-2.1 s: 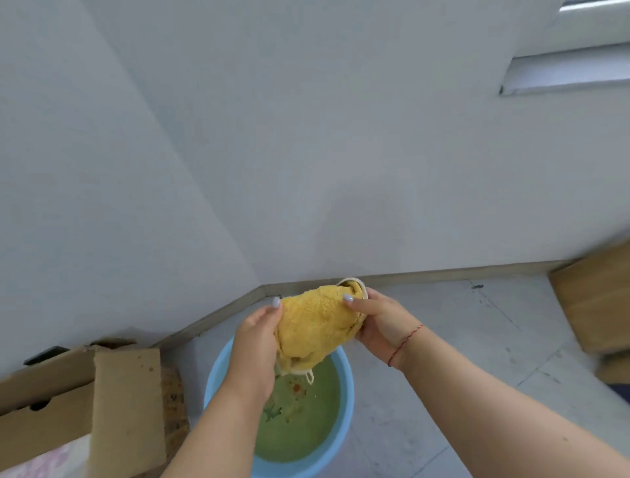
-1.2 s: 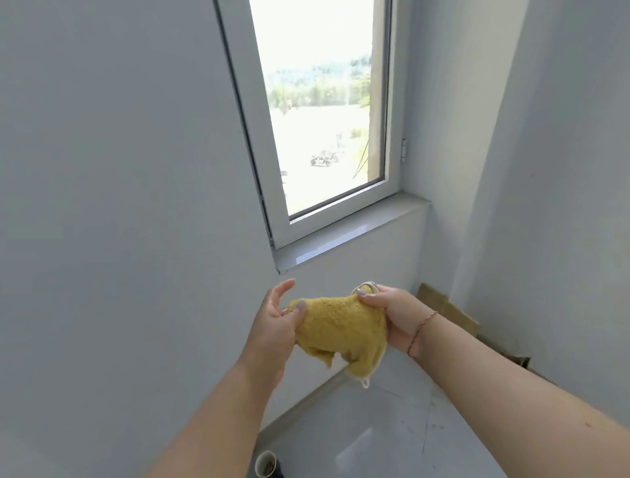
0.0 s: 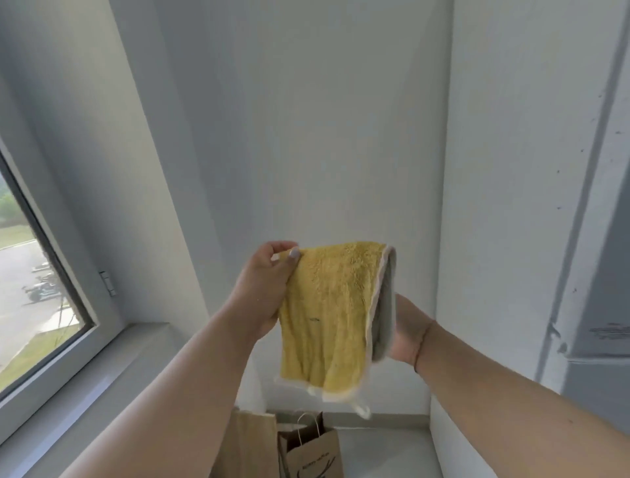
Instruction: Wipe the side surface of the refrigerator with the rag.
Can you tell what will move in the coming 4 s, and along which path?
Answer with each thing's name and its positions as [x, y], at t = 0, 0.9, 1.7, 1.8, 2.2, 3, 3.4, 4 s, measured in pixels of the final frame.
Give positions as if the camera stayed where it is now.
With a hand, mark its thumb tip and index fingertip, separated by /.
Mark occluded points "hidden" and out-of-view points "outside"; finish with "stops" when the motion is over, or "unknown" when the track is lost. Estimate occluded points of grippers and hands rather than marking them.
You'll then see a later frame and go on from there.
yellow rag with white trim: [333, 315] [440, 221] [609, 200] [611, 199] [615, 115] outside outside outside
left hand: [298, 245]/[301, 246] [446, 180]/[451, 176] [483, 135]/[503, 139] [498, 132]/[516, 137] [519, 92]/[534, 101] [532, 1]/[533, 13] outside [523, 20]/[532, 19]
right hand: [359, 274]/[348, 288] [435, 200]/[428, 200] [552, 240]/[585, 186] [559, 238]/[587, 181] [565, 147]/[614, 81] outside outside [590, 37]/outside

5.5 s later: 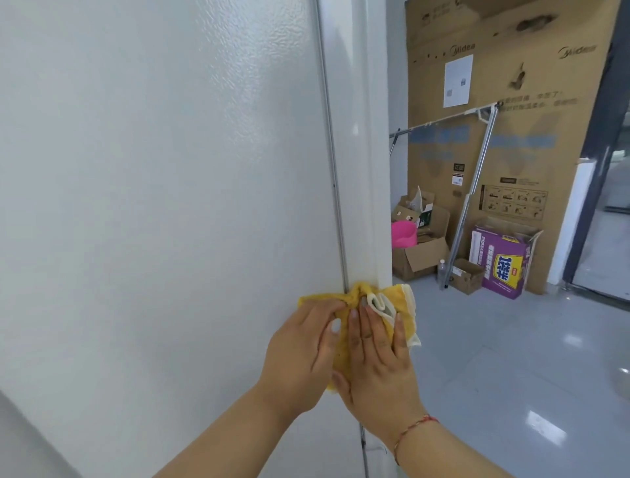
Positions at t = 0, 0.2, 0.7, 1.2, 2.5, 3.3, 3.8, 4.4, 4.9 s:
yellow rag with white trim: [359, 320] [361, 344] [364, 385] [367, 375] [370, 445] outside outside outside outside
left hand: [336, 317]/[347, 306] [348, 360]/[357, 333] [359, 423]/[361, 373] [362, 400]/[362, 370] [366, 474]/[366, 436] outside outside outside outside
right hand: [332, 355]/[357, 306] [336, 378]/[360, 332] [356, 427]/[370, 383] [354, 418]/[364, 372] [358, 477]/[370, 434] outside/[373, 475] outside outside outside

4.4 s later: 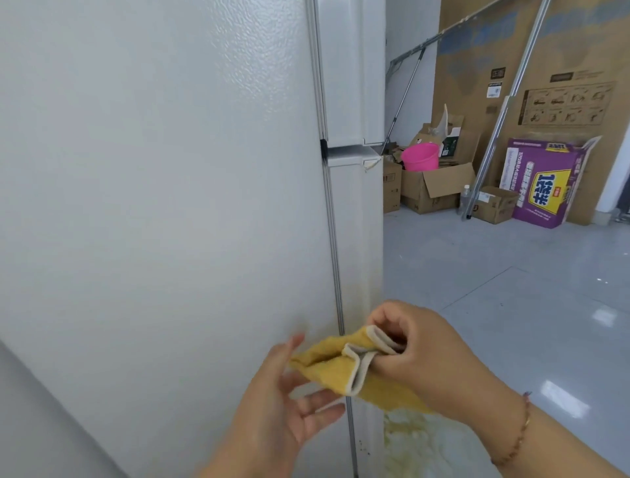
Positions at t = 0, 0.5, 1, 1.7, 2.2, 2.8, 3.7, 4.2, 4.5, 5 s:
yellow rag with white trim: [356, 368] outside outside outside outside [370, 476] [366, 393] [362, 337] [362, 311] [364, 226]
left hand: [297, 337]/[315, 340] [331, 423]/[346, 448] [323, 463]/[322, 463] outside outside [364, 477]/[369, 466] [357, 401]/[369, 387] [354, 342]/[366, 329] [354, 311]/[366, 294] [350, 227]/[360, 203]
right hand: [351, 357]/[365, 345] [346, 421]/[348, 440] outside outside outside outside/[371, 466] [370, 388]/[369, 376] [367, 330]/[363, 319] [365, 304]/[361, 290] [362, 220]/[358, 205]

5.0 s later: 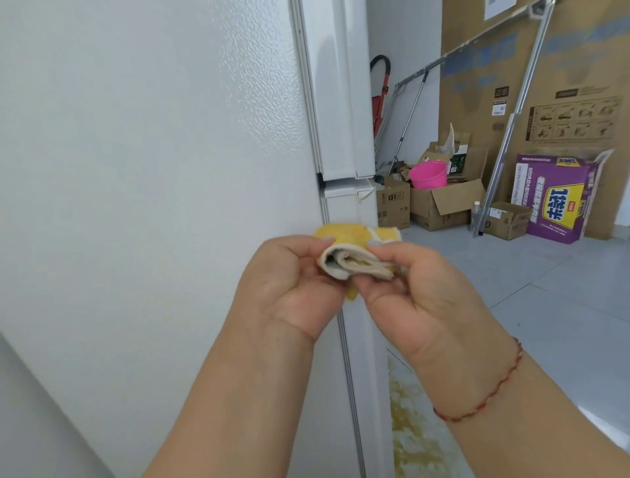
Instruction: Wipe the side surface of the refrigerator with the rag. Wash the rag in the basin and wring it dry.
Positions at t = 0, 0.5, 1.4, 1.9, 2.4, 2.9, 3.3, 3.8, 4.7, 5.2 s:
yellow rag with white trim: [356, 252] [363, 350] [359, 389] [351, 330] [361, 290] [573, 154] outside hidden hidden hidden
left hand: [342, 254]/[354, 229] [325, 316]/[354, 315] [346, 354]/[353, 355] [329, 291]/[338, 289] [340, 221]/[349, 238] [523, 89]/[501, 120] outside outside unknown
right hand: [354, 246]/[351, 232] [371, 358]/[361, 318] [412, 349]/[399, 366] [385, 283]/[345, 297] [365, 223]/[348, 252] [582, 87]/[572, 112] outside unknown

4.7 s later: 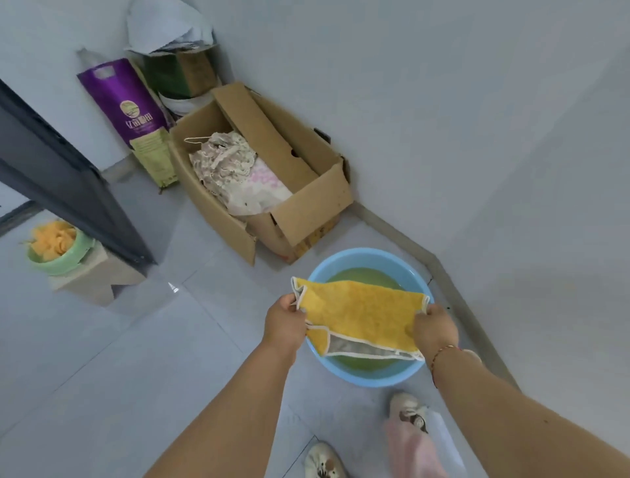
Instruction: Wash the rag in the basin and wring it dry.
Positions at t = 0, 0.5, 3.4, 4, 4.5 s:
yellow rag with white trim: [361, 318] [380, 306] [362, 306] [386, 291] [390, 295]
left hand: [305, 310]/[311, 299] [346, 296]/[332, 282] [359, 284]/[363, 291] [382, 309]/[382, 297] [390, 266]/[403, 286]
right hand: [424, 319]/[421, 313] [438, 312]/[440, 299] [376, 295]/[378, 303] [396, 294]/[394, 288] [376, 286]/[372, 291]

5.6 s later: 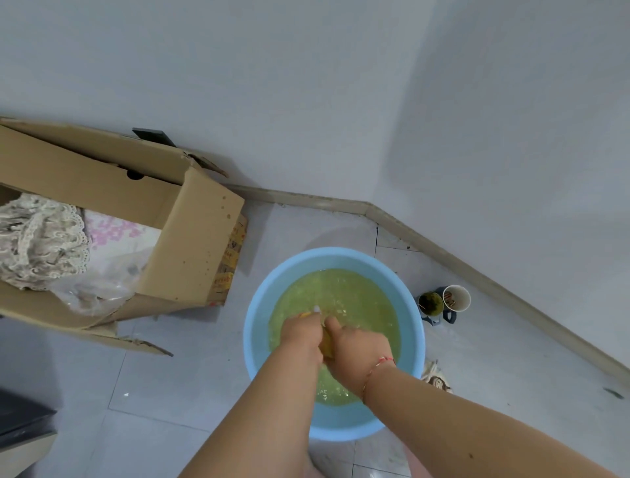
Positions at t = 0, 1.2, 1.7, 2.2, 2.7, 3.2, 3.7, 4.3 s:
yellow rag with white trim: [326, 340] hidden hidden [348, 345] [336, 347] outside hidden hidden
left hand: [321, 308]/[316, 317] [333, 312]/[328, 306] [332, 313]/[327, 305] [337, 318]/[344, 322] [333, 313]/[325, 301] unknown
right hand: [330, 344]/[330, 322] [332, 352]/[321, 349] [344, 354]/[351, 331] [349, 360]/[348, 331] [337, 395]/[359, 346] unknown

